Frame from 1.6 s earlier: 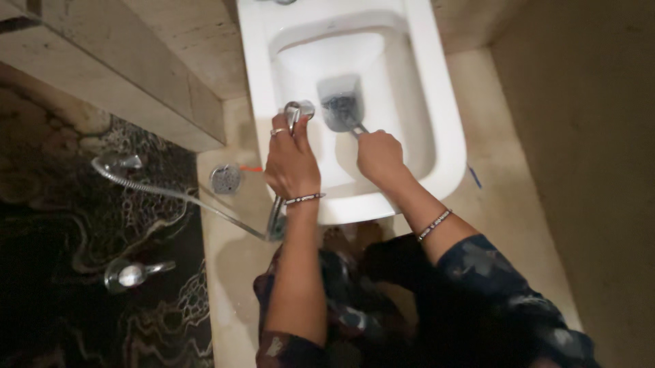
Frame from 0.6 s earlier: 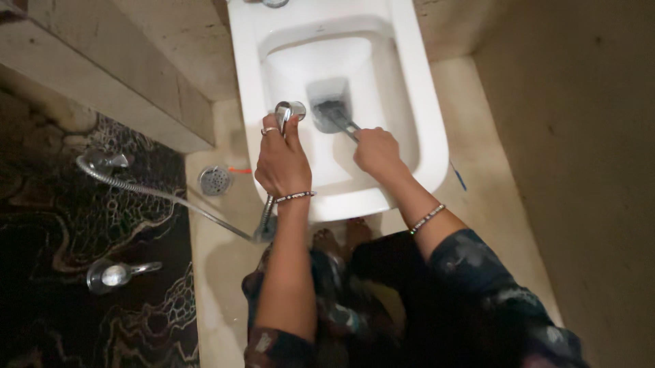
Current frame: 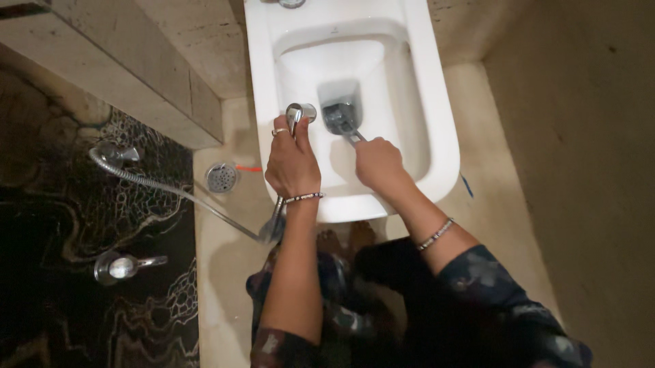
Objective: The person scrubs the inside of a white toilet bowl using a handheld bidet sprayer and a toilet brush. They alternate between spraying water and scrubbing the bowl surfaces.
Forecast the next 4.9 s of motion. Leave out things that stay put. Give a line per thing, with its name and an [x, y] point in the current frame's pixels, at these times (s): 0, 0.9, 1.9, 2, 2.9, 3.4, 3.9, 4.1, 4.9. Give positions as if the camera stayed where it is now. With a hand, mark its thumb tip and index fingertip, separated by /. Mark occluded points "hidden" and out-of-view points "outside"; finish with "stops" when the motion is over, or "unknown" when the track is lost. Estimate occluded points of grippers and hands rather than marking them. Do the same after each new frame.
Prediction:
right hand: [367, 160]/[364, 157] [382, 166]/[366, 147] [379, 163]/[370, 144] [375, 158]/[373, 139] [351, 160]/[353, 155] [376, 157]/[369, 155] [354, 157]/[354, 156] [358, 155]/[357, 152] [350, 163]/[351, 154]

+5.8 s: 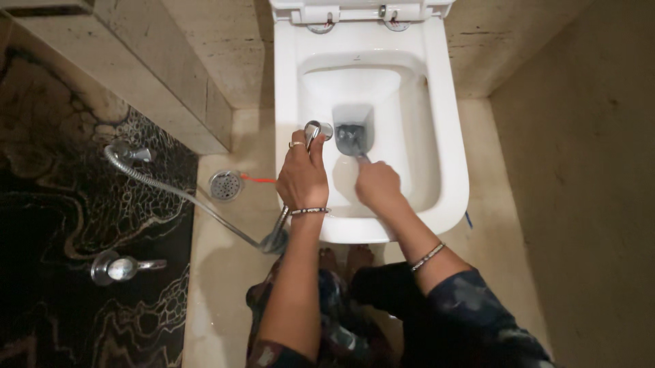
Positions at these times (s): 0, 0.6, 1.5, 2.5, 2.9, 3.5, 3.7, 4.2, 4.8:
chrome handheld bidet sprayer: [312, 136] [319, 141] [322, 138] [329, 141] [328, 149] stops
gray toilet brush: [361, 157] [362, 161] [373, 138] [355, 155] [361, 161] [369, 156] [372, 151] [368, 157] [369, 157]
left hand: [319, 137]/[304, 136] [328, 140]/[314, 140] [327, 139]/[317, 142] [336, 140]/[322, 141] [335, 154]/[316, 145] [327, 162]/[316, 145] stops
right hand: [364, 177]/[361, 164] [376, 185]/[373, 180] [404, 131]/[407, 138] [366, 171]/[368, 171] [373, 181]/[374, 180] [384, 174]/[382, 177] [386, 165]/[383, 169] [380, 175]/[379, 178] [379, 178]/[379, 181]

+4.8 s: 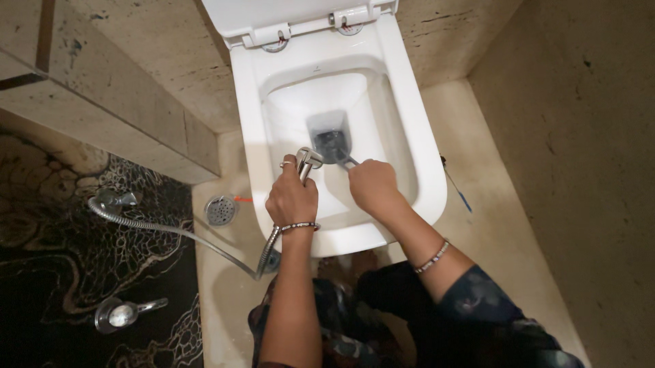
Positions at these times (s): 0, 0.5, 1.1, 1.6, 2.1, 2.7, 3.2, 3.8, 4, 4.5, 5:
gray toilet brush: [349, 164] [346, 165] [340, 166] [342, 168] [342, 167] [340, 166] [347, 162] [347, 162] [343, 166] [349, 164] [329, 147]
right hand: [362, 182]/[363, 185] [365, 183]/[366, 187] [356, 183]/[357, 187] [362, 184]/[361, 187] [348, 185]/[350, 188] [348, 186]/[351, 188] [356, 179]/[357, 182] [354, 175]/[353, 177] [363, 183]/[362, 185] [361, 178]/[361, 180] [346, 145]/[347, 145]

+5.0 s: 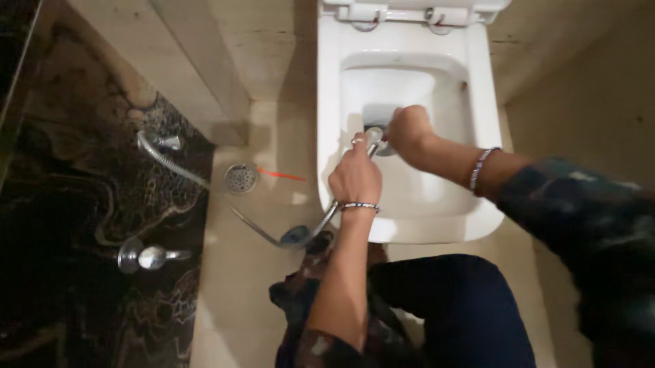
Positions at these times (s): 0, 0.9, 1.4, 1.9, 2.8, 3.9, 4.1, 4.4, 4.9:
chrome handheld bidet sprayer: [372, 145] [368, 141] [365, 142] [361, 140] [354, 135] [345, 128] stops
gray toilet brush: [388, 138] [422, 133] [436, 139] [430, 159] [395, 144] [390, 153] [395, 150] [388, 153] [392, 163]
left hand: [362, 158]/[361, 136] [362, 154]/[356, 130] [359, 157]/[353, 134] [357, 154]/[350, 130] [352, 150]/[341, 126] [352, 136]/[333, 117] [353, 136]/[334, 118] [352, 138]/[334, 117] [349, 139]/[333, 124]
right hand: [407, 140]/[405, 141] [451, 137]/[446, 140] [462, 161]/[456, 160] [471, 181]/[451, 175] [418, 198]/[409, 166] [384, 188]/[390, 165] [389, 185]/[395, 160] [385, 189]/[389, 160] [403, 206]/[393, 169]

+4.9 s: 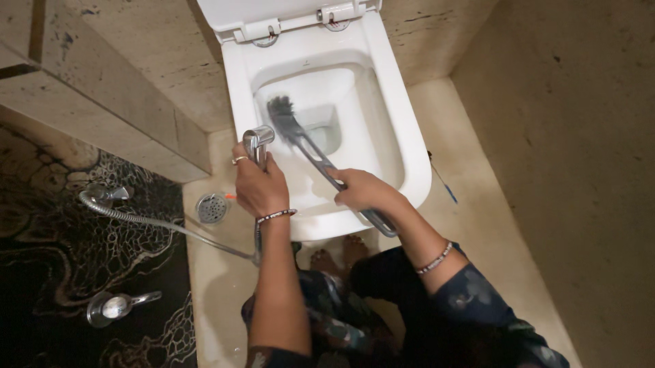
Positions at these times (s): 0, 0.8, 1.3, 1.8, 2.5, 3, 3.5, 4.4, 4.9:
chrome handheld bidet sprayer: [256, 149] [254, 150] [254, 151] [254, 151] [250, 148] [250, 148] [245, 148] [243, 148] [237, 148]
gray toilet brush: [322, 165] [328, 180] [328, 178] [320, 160] [320, 154] [323, 167] [354, 149] [333, 154] [330, 159]
left hand: [267, 155]/[246, 146] [268, 156]/[243, 146] [267, 157]/[244, 148] [266, 158]/[243, 147] [264, 155]/[240, 146] [263, 153]/[239, 149] [259, 152]/[233, 145] [257, 153]/[229, 144] [253, 150]/[226, 144]
right hand: [342, 202]/[327, 169] [357, 218]/[336, 184] [351, 213]/[331, 181] [330, 196]/[321, 162] [330, 193]/[322, 160] [338, 204]/[325, 170] [361, 185]/[355, 155] [344, 190]/[333, 159] [346, 198]/[333, 166]

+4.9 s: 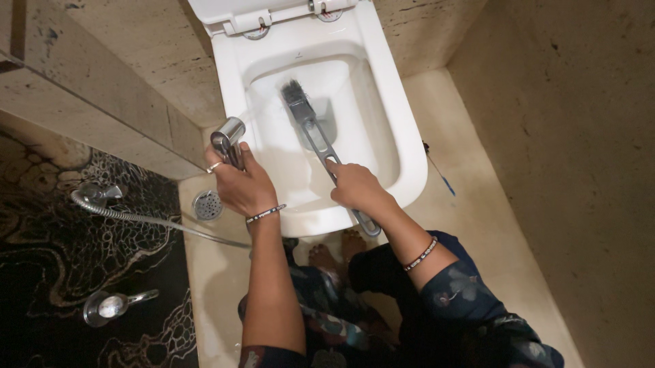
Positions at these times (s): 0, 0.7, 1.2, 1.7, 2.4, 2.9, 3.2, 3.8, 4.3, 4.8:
chrome handheld bidet sprayer: [228, 144] [239, 141] [259, 145] [268, 150] [281, 156] [273, 181] [242, 196] [211, 183] [192, 183] [217, 167]
left hand: [244, 146]/[216, 141] [256, 142]/[230, 136] [275, 144]/[253, 136] [284, 153]/[266, 142] [294, 164]/[277, 147] [282, 192]/[267, 172] [254, 206]/[237, 183] [224, 191]/[206, 181] [209, 187]/[185, 181] [232, 170]/[207, 169]
right hand: [342, 193]/[329, 160] [342, 193]/[329, 162] [342, 194]/[329, 161] [341, 195]/[328, 162] [340, 186]/[329, 168] [342, 182]/[327, 158] [340, 181]/[326, 155] [341, 180]/[326, 155] [341, 180]/[325, 154] [331, 182]/[324, 145]

